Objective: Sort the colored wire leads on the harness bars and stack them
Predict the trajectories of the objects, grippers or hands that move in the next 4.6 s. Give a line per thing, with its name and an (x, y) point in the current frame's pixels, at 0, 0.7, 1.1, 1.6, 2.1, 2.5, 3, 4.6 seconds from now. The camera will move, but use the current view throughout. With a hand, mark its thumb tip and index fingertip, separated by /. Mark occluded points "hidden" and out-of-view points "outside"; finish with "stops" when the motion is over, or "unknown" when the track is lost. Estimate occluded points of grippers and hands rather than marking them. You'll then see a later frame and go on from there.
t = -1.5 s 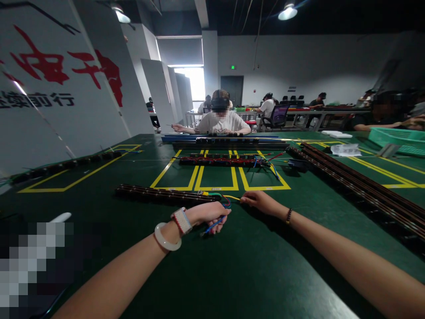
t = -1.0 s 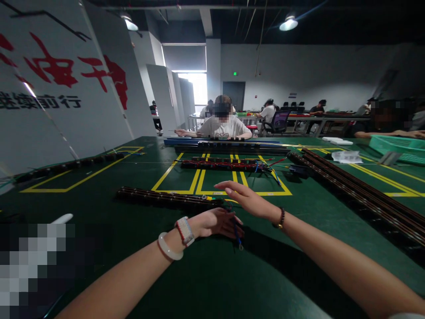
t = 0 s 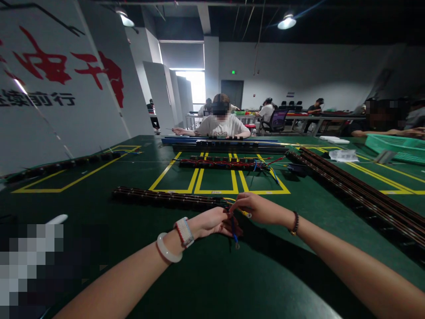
left hand: (235, 218)/(241, 223) (235, 213)/(239, 221) (237, 208)/(243, 215) (238, 209)/(244, 214) (238, 212)/(239, 218) (236, 210)/(241, 216) (234, 209)/(238, 219) unknown
right hand: (242, 210)/(231, 214) (235, 216)/(239, 213) (231, 218)/(236, 221) (238, 217)/(235, 214) (234, 218)/(240, 219) (241, 220)/(249, 227) (244, 200)/(250, 201) (193, 202)/(196, 202)

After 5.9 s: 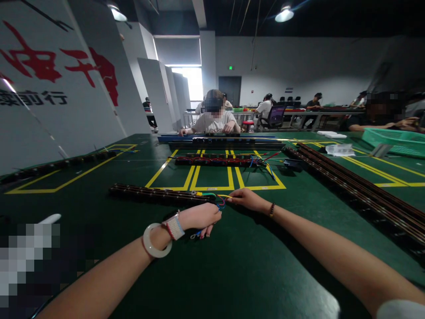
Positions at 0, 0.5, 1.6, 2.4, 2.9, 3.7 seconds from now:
brown harness bar with colored wire leads: (163, 194) (159, 196) (162, 197) (174, 184) (301, 147) (322, 183)
left hand: (224, 217)/(215, 226) (232, 219)/(224, 228) (233, 226)/(227, 228) (232, 225)/(230, 226) (235, 226)/(230, 229) (236, 226)/(229, 230)
right hand: (227, 201)/(228, 205) (223, 192)/(223, 199) (211, 212)/(214, 194) (235, 186)/(231, 174) (347, 173)/(369, 157) (348, 208)/(361, 211)

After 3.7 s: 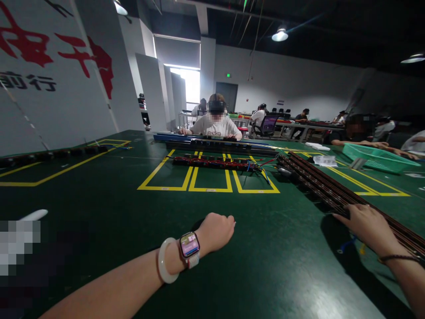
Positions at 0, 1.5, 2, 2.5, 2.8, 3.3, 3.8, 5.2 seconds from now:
brown harness bar with colored wire leads: (212, 159) (215, 157) (209, 162) (202, 168) (202, 169) (203, 169) (206, 168) (165, 211)
left hand: (236, 226)/(229, 230) (236, 224)/(228, 228) (234, 231)/(230, 230) (248, 254)/(240, 249) (250, 269)/(240, 260) (250, 272)/(239, 266) (248, 271)/(239, 265) (251, 249)/(241, 254)
right hand: (334, 212)/(344, 215) (254, 156)/(255, 160) (248, 155)/(252, 164) (247, 185)/(253, 192) (225, 179)/(231, 179) (216, 191)/(219, 184) (221, 183)/(221, 185) (237, 223)/(243, 224)

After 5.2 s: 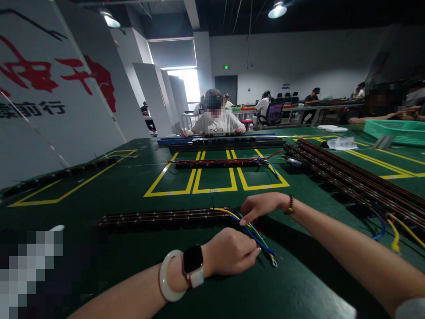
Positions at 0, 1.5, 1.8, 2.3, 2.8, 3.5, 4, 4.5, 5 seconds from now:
left hand: (258, 254)/(247, 260) (236, 210)/(246, 213) (237, 210)/(245, 213) (237, 211)/(247, 215) (241, 214)/(245, 225) (239, 214)/(249, 223) (240, 215)/(251, 214) (240, 213)/(252, 218) (242, 218)/(252, 225)
right hand: (241, 226)/(249, 226) (244, 211)/(238, 208) (243, 221)/(245, 221) (241, 206)/(245, 209) (228, 189)/(230, 188) (232, 197)/(230, 195) (249, 228)/(257, 234) (260, 218)/(261, 218) (219, 191)/(218, 192)

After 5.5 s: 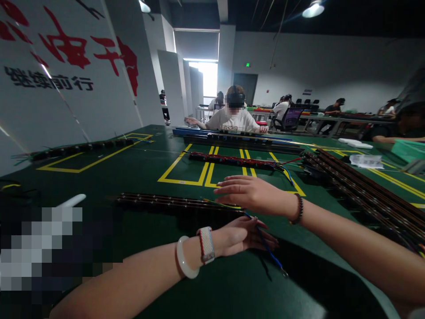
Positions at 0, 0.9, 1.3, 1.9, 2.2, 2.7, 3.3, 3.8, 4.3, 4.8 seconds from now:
left hand: (261, 219)/(270, 230) (248, 224)/(241, 235) (241, 219)/(236, 224) (269, 230)/(258, 239) (275, 246)/(262, 251) (267, 237)/(256, 241) (252, 223)/(245, 232) (257, 228)/(260, 229) (256, 216)/(265, 223) (251, 203)/(260, 205)
right hand: (231, 206)/(217, 204) (257, 203)/(253, 203) (256, 205)/(253, 203) (249, 196)/(245, 194) (210, 203)/(210, 192) (239, 170)/(241, 168) (260, 199)/(262, 200) (246, 212)/(242, 201) (251, 214)/(253, 216) (251, 211)/(250, 214)

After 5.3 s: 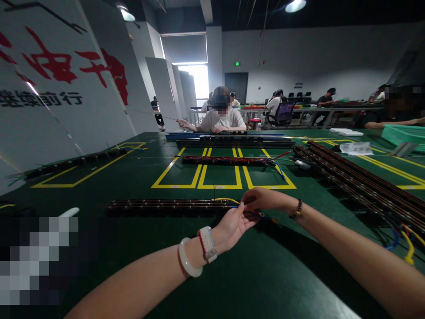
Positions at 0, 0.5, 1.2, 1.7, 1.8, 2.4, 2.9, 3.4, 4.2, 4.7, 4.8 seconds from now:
left hand: (244, 204)/(253, 205) (244, 201)/(252, 201) (248, 207)/(264, 218) (246, 204)/(263, 212) (245, 203)/(260, 210) (237, 196)/(246, 201) (239, 199)/(248, 202) (239, 202)/(248, 207) (239, 201)/(250, 207) (241, 209)/(248, 205) (241, 208)/(248, 203)
right hand: (244, 210)/(242, 210) (244, 208)/(241, 208) (247, 211)/(248, 215) (246, 208)/(251, 211) (245, 209)/(248, 213) (235, 199)/(240, 205) (239, 203)/(241, 206) (240, 189)/(240, 189) (225, 182)/(219, 181) (208, 210)/(212, 193) (205, 213)/(210, 197)

